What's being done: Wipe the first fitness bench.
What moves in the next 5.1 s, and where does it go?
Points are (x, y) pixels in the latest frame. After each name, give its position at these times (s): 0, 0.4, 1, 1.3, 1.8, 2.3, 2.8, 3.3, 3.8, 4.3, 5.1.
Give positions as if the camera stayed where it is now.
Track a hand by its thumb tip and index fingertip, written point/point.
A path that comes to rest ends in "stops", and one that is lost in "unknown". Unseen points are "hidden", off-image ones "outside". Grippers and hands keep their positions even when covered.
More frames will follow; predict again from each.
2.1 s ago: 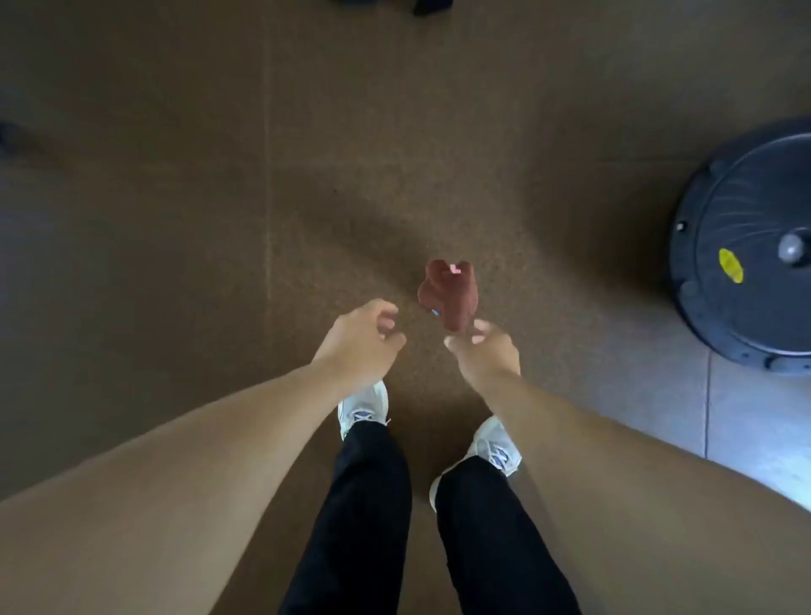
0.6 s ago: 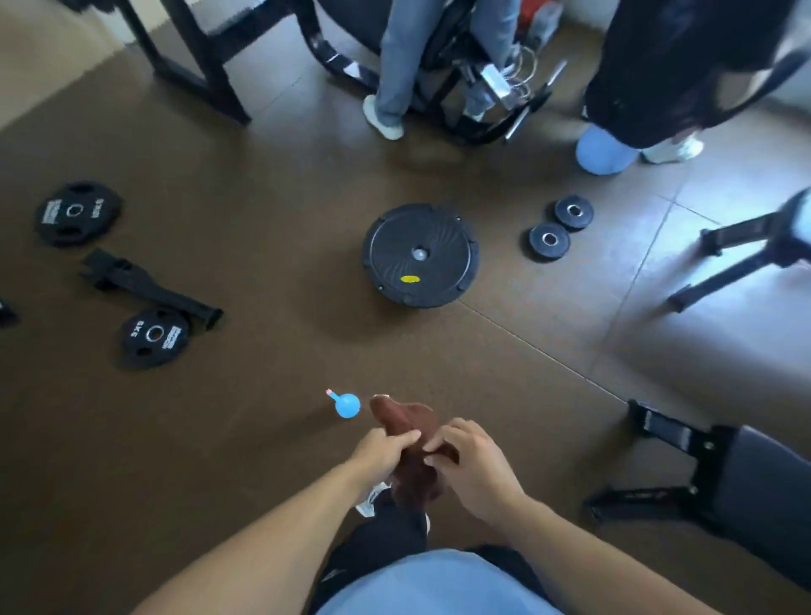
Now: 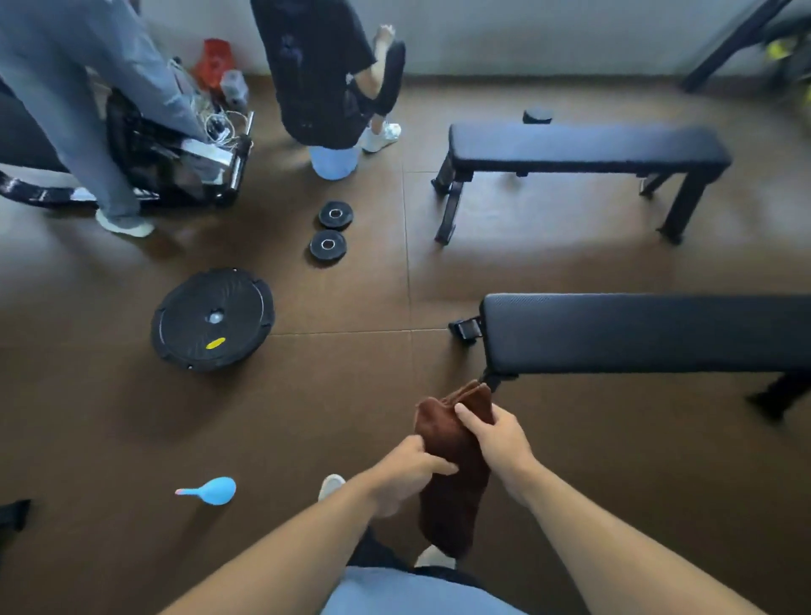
brown towel: (454, 467) (533, 384) (555, 265) (549, 250) (531, 315) (523, 322) (514, 325) (506, 313) (507, 360) (500, 308) (556, 342)
left hand: (452, 475)/(464, 455) (530, 414)/(522, 388) (539, 270)/(527, 263) (536, 272)/(525, 268) (525, 325)/(519, 323) (492, 312)/(485, 296) (483, 337)/(481, 313) (474, 347)/(469, 324) (466, 353)/(462, 332) (472, 335)/(469, 314) (509, 339)/(514, 297)
right hand: (457, 401)/(454, 409) (534, 375)/(528, 373) (569, 259)/(564, 261) (561, 273)/(558, 271) (540, 323)/(540, 321) (503, 327)/(509, 308) (494, 336)/(493, 316) (488, 314)/(484, 301) (494, 383)/(482, 363) (483, 304)/(478, 297) (541, 344)/(543, 332)

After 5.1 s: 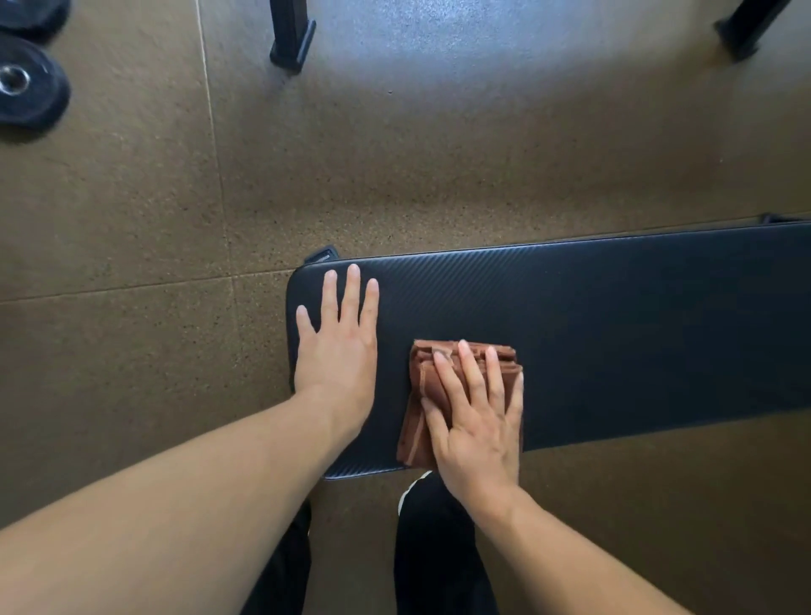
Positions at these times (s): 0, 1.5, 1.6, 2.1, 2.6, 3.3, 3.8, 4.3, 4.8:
brown towel: (461, 403) (473, 266) (483, 261) (566, 389) (578, 266) (570, 398) (383, 429) (403, 430) (402, 435)
left hand: (352, 384)/(365, 274) (356, 420)/(362, 279) (352, 409)/(377, 281) (506, 431)/(503, 295) (522, 430)/(510, 299) (516, 435)/(496, 355) (312, 530)/(265, 489) (354, 521)/(297, 477) (326, 524)/(291, 460)
right hand: (427, 397)/(438, 353) (450, 264)/(447, 219) (464, 259)/(466, 216) (550, 401)/(538, 350) (559, 277)/(552, 235) (534, 440)/(542, 379) (378, 467)/(328, 446) (433, 460)/(381, 441) (403, 472)/(346, 459)

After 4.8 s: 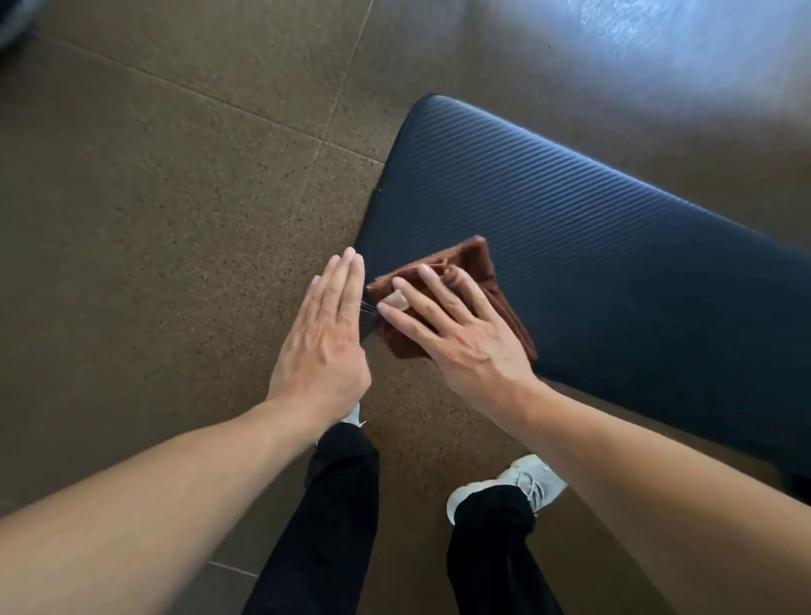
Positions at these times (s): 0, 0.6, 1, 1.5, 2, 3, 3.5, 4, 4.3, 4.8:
brown towel: (451, 302) (658, 387) (745, 421) (765, 275) (711, 400) (755, 401) (763, 415) (785, 403) outside (757, 391)
left hand: (342, 344)/(349, 254) (576, 361)/(626, 295) (663, 354)/(691, 283) (630, 386)/(690, 283) (638, 375)/(699, 278) (625, 372)/(691, 284) (772, 382)/(736, 319) (782, 341)/(751, 343) outside (748, 374)/(730, 311)
right hand: (430, 343)/(391, 293) (632, 424)/(630, 368) (705, 432)/(722, 379) (746, 252)/(769, 218) (665, 402)/(686, 361) (716, 409)/(725, 358) (765, 422)/outside outside (808, 423)/outside (779, 364)/(791, 329)

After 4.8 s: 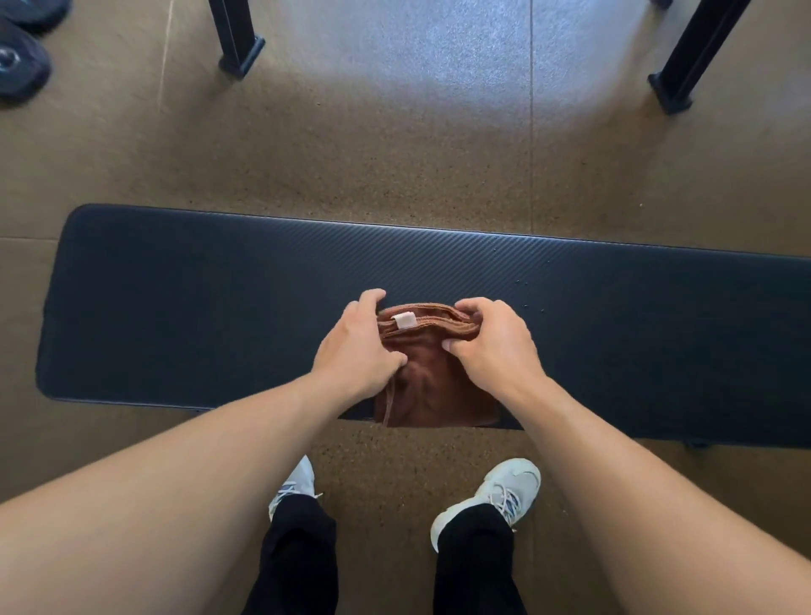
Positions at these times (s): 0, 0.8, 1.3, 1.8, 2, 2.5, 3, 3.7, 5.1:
brown towel: (432, 365) (482, 350) (499, 272) (564, 314) (553, 287) (530, 241) (527, 317) (273, 363) (596, 407)
left hand: (409, 354)/(388, 302) (404, 375)/(423, 321) (448, 357)/(425, 229) (487, 353)/(442, 225) (486, 354)/(442, 226) (490, 357)/(444, 225) (476, 383)/(438, 285) (285, 521)/(216, 477) (496, 428)/(505, 359)
right hand: (441, 335)/(456, 299) (502, 401)/(500, 363) (459, 258)/(479, 218) (545, 315)/(564, 279) (502, 277)/(549, 239) (497, 221)/(503, 229) (499, 346)/(491, 301) (276, 420)/(218, 389) (567, 453)/(552, 393)

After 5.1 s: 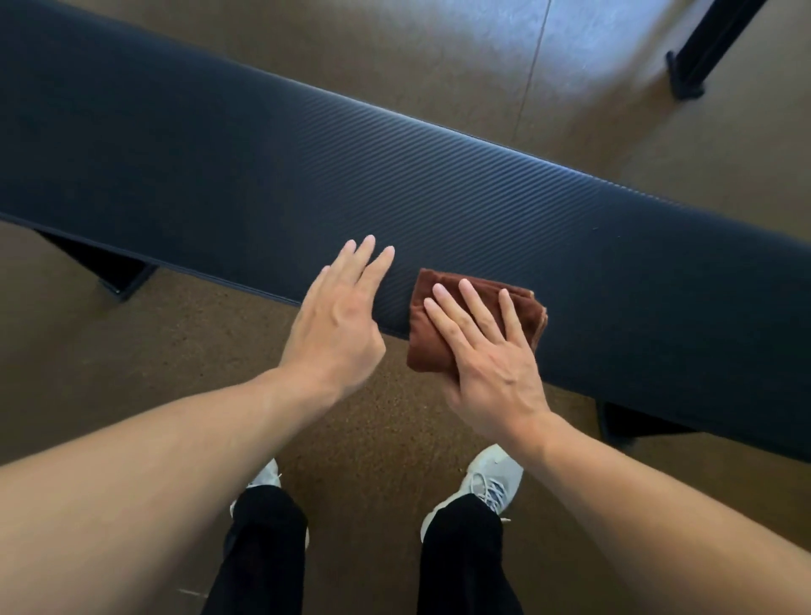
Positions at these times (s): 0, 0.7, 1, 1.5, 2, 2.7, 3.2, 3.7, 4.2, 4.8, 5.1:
brown towel: (475, 325) (578, 244) (574, 308) (575, 182) (592, 293) (610, 360) (756, 236) (749, 300) (720, 232) (799, 258) outside
left hand: (353, 313)/(379, 239) (497, 230)/(481, 185) (505, 244)/(482, 186) (507, 243)/(482, 185) (509, 239)/(481, 183) (503, 240)/(475, 189) (657, 232)/(648, 178) (690, 347)/(659, 191) (685, 351)/(672, 198) (670, 350)/(749, 229) (676, 354)/(761, 229)
right hand: (433, 368)/(433, 301) (527, 276)/(548, 209) (530, 344)/(534, 276) (532, 214)/(532, 151) (540, 330)/(551, 259) (563, 399)/(575, 325) (718, 251)/(727, 189) (699, 313)/(699, 261) (690, 210)/(681, 206) (756, 223)/(732, 219) outside/(801, 238)

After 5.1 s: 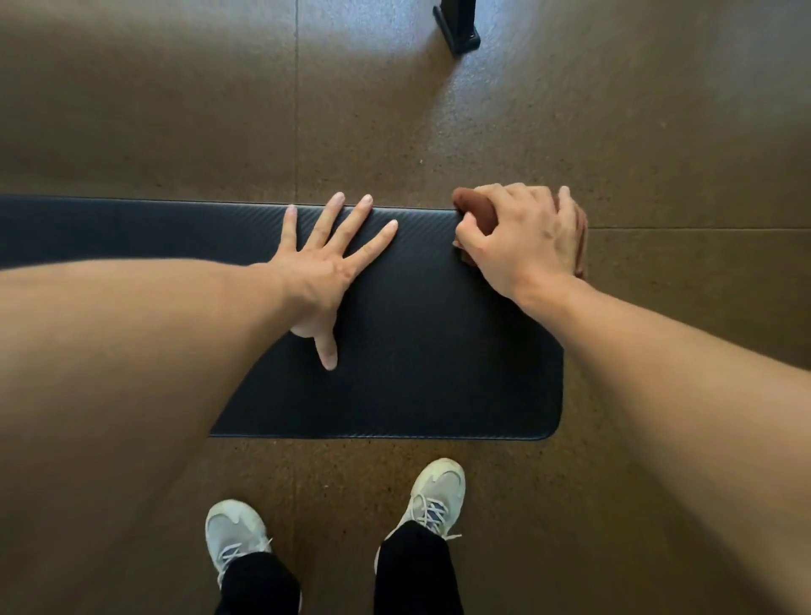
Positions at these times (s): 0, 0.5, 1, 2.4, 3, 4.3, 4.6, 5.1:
brown towel: (521, 233) (474, 375) (470, 253) (158, 411) (51, 401) (274, 410) (429, 416) (547, 412)
left hand: (333, 374)/(388, 215) (334, 374)/(392, 216) (338, 369)/(387, 229) (100, 568)/outside (156, 555)/(70, 533) (278, 537)/(222, 480) (407, 523)/(371, 459) (517, 435)/(501, 370)
right hand: (466, 214)/(471, 202) (422, 404)/(430, 346) (412, 261)/(426, 206) (188, 459)/(116, 445) (51, 452)/outside (288, 459)/(229, 453) (438, 458)/(375, 446) (529, 423)/(541, 370)

